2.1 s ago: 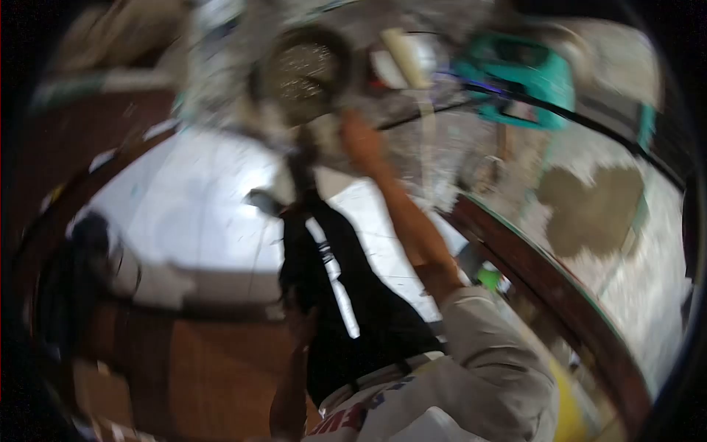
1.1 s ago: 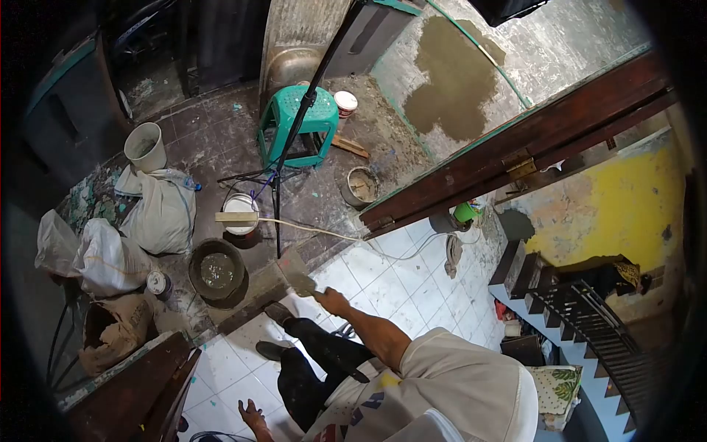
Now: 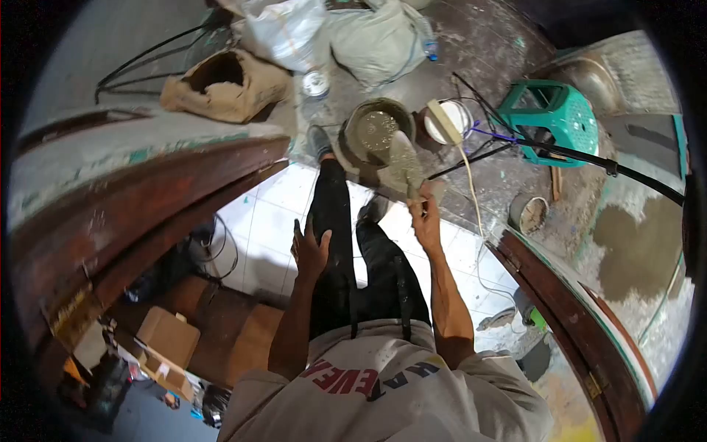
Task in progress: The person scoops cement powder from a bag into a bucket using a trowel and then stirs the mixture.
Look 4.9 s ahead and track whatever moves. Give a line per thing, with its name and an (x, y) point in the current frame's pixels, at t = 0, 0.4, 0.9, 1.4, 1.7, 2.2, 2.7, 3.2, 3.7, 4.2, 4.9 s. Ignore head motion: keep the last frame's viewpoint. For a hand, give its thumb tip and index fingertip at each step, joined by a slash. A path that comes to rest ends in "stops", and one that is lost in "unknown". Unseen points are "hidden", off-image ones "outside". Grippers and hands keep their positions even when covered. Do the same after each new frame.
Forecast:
pointed masonry trowel: (407, 164) (404, 122) (362, 141) (341, 129) (358, 159) (372, 42) (371, 41) (414, 69) (244, 60) (235, 80) (228, 97)
left hand: (329, 232)/(307, 216) (333, 214)/(311, 197) (326, 204)/(307, 192) (326, 202)/(308, 193) (325, 198)/(306, 190) (316, 188)/(300, 179) (309, 178)/(294, 171) (307, 177)/(294, 169) (311, 184)/(297, 177) (302, 187)/(288, 185) (291, 184)/(278, 183)
right hand: (410, 201)/(417, 193) (398, 169)/(411, 161) (380, 150)/(366, 161) (363, 148)/(352, 161) (368, 175)/(373, 183) (372, 57)/(381, 61) (373, 50)/(384, 54) (405, 84)/(406, 90) (269, 81)/(270, 68) (233, 90)/(233, 90) (230, 102)/(228, 99)

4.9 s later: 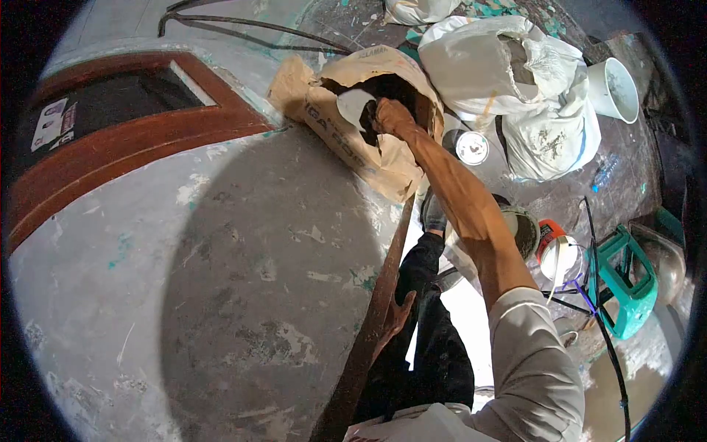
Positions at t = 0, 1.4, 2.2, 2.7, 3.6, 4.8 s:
pointed masonry trowel: (367, 114) (419, 128) (525, 277) (504, 250) (506, 248) (516, 259)
left hand: (416, 293)/(396, 273) (432, 307)/(413, 284) (427, 323)/(414, 303) (422, 327)/(412, 308) (423, 327)/(413, 308) (428, 327)/(416, 307)
right hand: (367, 121)/(365, 115) (455, 159)/(459, 137) (533, 314)/(537, 297) (503, 272)/(506, 266) (502, 267)/(508, 263) (513, 274)/(517, 272)

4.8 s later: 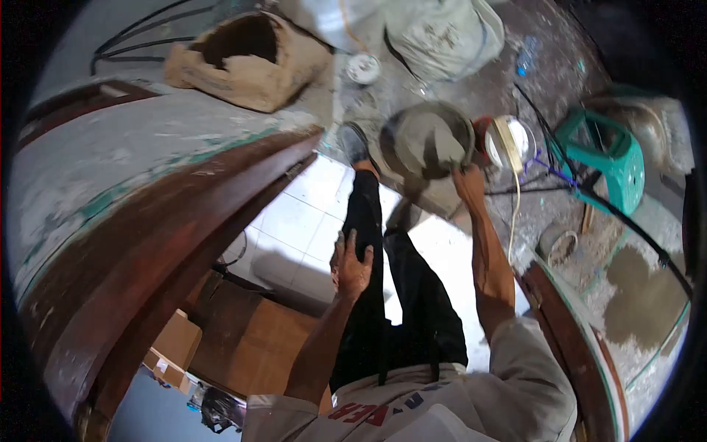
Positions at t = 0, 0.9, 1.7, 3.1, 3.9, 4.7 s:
pointed masonry trowel: (450, 150) hidden (263, 77) (250, 31) (425, 111) (441, 144)
left hand: (372, 247)/(352, 230) (332, 202)/(311, 189) (323, 204)/(299, 195) (356, 226)/(328, 209) (376, 249)/(354, 232) unknown
right hand: (452, 165)/(460, 166) (261, 62)/(266, 62) (257, 77)/(261, 75) (272, 35)/(290, 27) (461, 144)/(464, 131) (450, 163)/(453, 162)

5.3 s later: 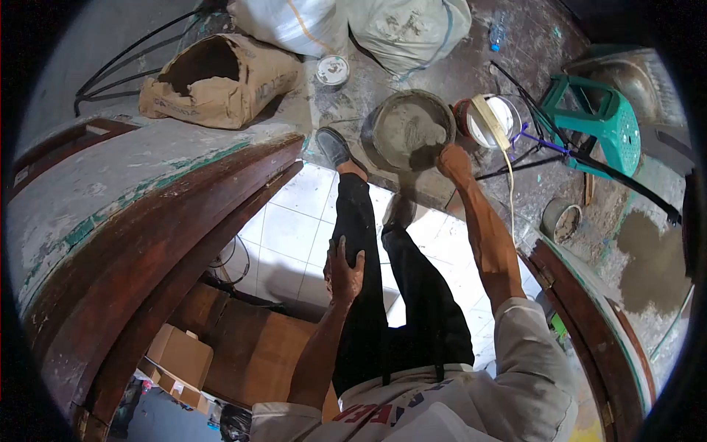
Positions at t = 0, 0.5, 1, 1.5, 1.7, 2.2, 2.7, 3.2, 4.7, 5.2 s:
pointed masonry trowel: (433, 137) (399, 108) (197, 65) (221, 103) (214, 100) (214, 99) (206, 84) (191, 69) (191, 60) (305, 71)
left hand: (362, 253)/(340, 237) (356, 243)/(331, 225) (328, 213)/(302, 200) (310, 204)/(289, 197) stops
right hand: (435, 155)/(444, 156) (425, 144)/(431, 130) (214, 72)/(221, 71) (220, 101)/(228, 94) (215, 105)/(223, 97) (214, 105)/(225, 104) (208, 84)/(226, 84) (195, 65)/(214, 71) (204, 54)/(226, 59) (354, 83)/(362, 83)

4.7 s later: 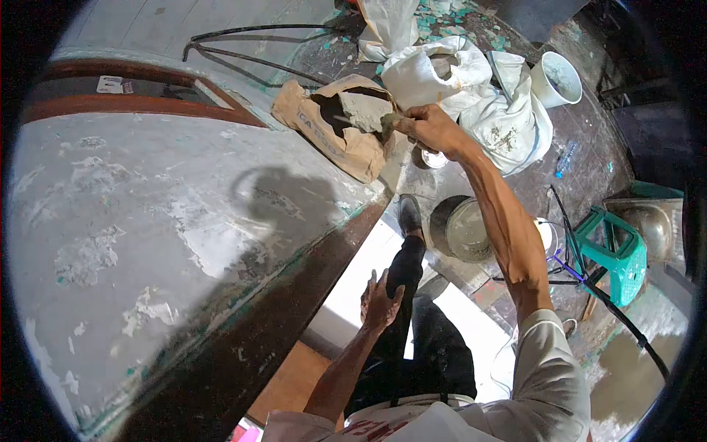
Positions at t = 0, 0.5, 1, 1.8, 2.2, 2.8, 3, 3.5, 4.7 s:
pointed masonry trowel: (373, 115) (458, 185) (483, 240) (485, 245) (489, 240) (486, 191) (401, 117) (348, 127) (352, 111)
left hand: (404, 287)/(384, 269) (408, 307)/(392, 289) (409, 315)/(396, 297) (413, 314)/(398, 297) unknown
right hand: (394, 123)/(399, 132) (488, 214)/(485, 208) (491, 255)/(494, 252) (488, 255)/(496, 255) (490, 256)/(494, 255) (499, 237)/(507, 219) (431, 161)/(427, 144) (347, 130)/(350, 131) (363, 115)/(376, 125)

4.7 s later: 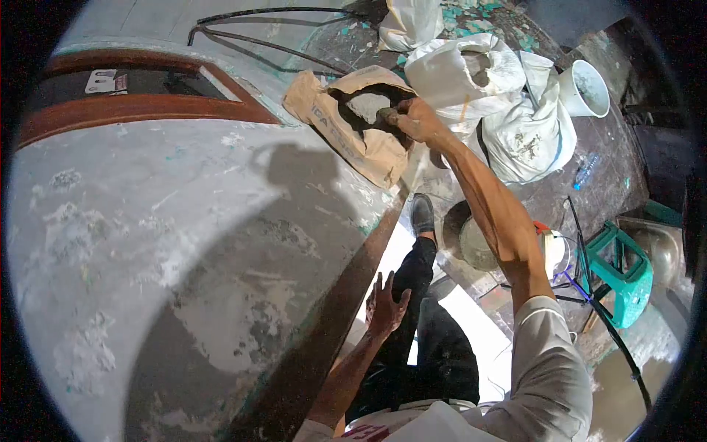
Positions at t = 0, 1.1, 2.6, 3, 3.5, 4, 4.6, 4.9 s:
pointed masonry trowel: (373, 109) (445, 154) (503, 256) (487, 248) (497, 255) (492, 249) (502, 243) (492, 238)
left hand: (411, 289)/(389, 272) (419, 309)/(398, 289) (421, 334)/(425, 323) (423, 339)/(423, 315) (426, 319)/(414, 301) (425, 319)/(411, 300) (420, 318)/(407, 299) (419, 318)/(406, 300)
right hand: (386, 115)/(398, 126) (483, 191)/(479, 177) (498, 273)/(497, 274) (481, 262)/(486, 260) (493, 272)/(499, 267) (487, 269)/(490, 263) (500, 261)/(503, 254) (488, 252)/(491, 246)

